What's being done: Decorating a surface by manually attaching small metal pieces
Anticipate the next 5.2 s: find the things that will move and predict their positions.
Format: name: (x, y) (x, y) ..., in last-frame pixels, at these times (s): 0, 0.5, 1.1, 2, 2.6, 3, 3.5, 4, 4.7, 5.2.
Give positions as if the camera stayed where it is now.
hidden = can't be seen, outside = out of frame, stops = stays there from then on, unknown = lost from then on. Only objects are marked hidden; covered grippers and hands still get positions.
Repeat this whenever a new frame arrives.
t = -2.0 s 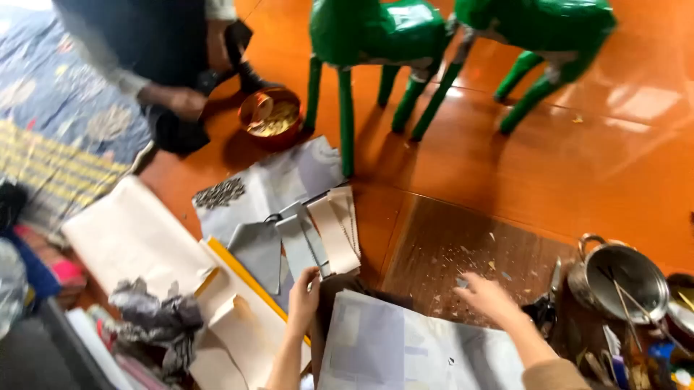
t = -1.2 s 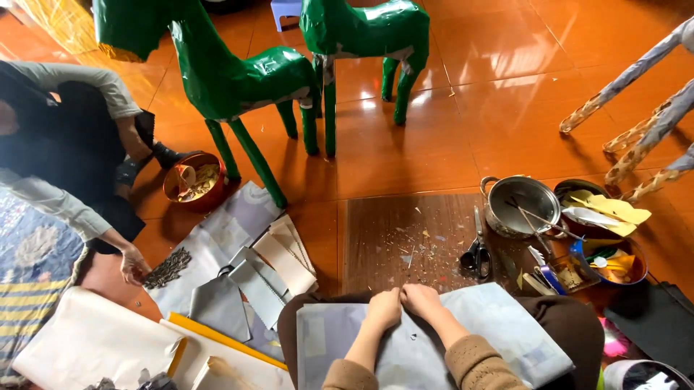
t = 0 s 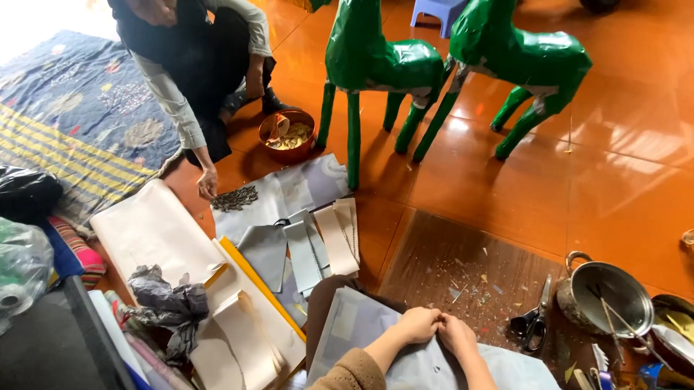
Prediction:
pale blue-grey patterned paper sheet: (418, 355) (415, 355) (414, 355) (415, 356) (416, 354) (416, 354) (416, 352) (415, 354) (411, 356) (398, 343)

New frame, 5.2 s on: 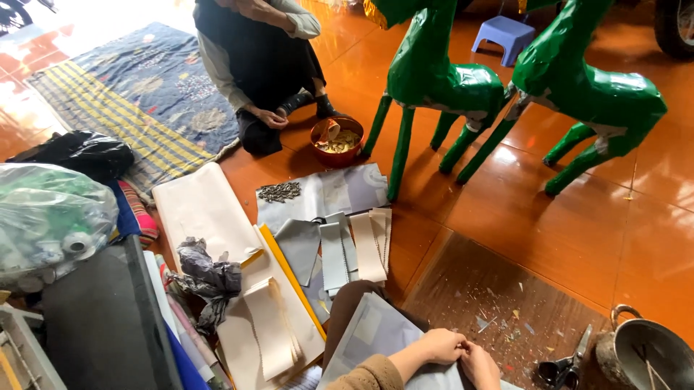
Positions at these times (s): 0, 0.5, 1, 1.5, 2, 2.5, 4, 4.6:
pale blue-grey patterned paper sheet: (418, 363) (411, 359) (424, 377) (424, 379) (435, 389) (431, 382) (422, 365) (426, 380)

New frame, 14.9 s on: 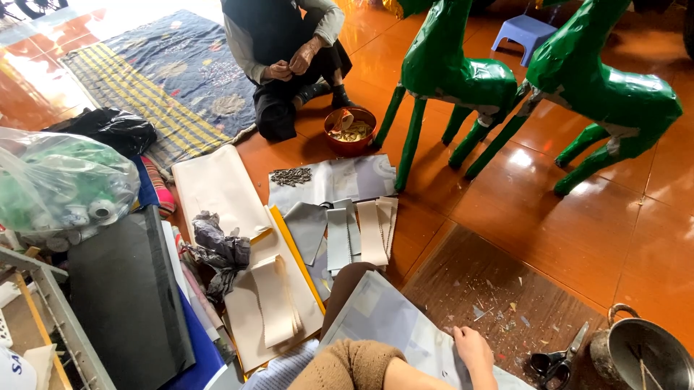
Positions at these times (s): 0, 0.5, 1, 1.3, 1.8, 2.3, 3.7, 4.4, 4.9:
pale blue-grey patterned paper sheet: (414, 341) (416, 343) (398, 325) (420, 339) (437, 357) (445, 373) stops

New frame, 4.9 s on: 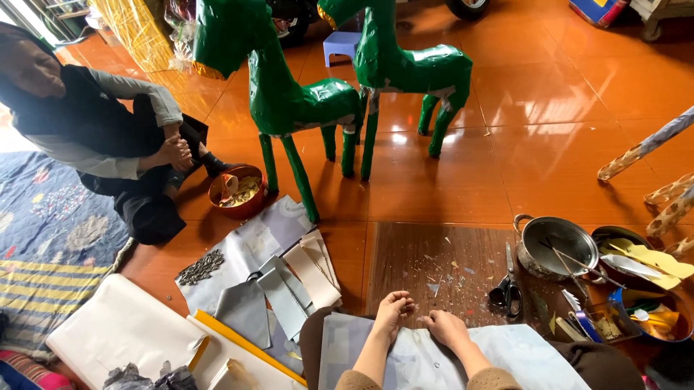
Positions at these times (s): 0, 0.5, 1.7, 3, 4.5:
pale blue-grey patterned paper sheet: (432, 358) (433, 355) (424, 358) (417, 348) (417, 349)

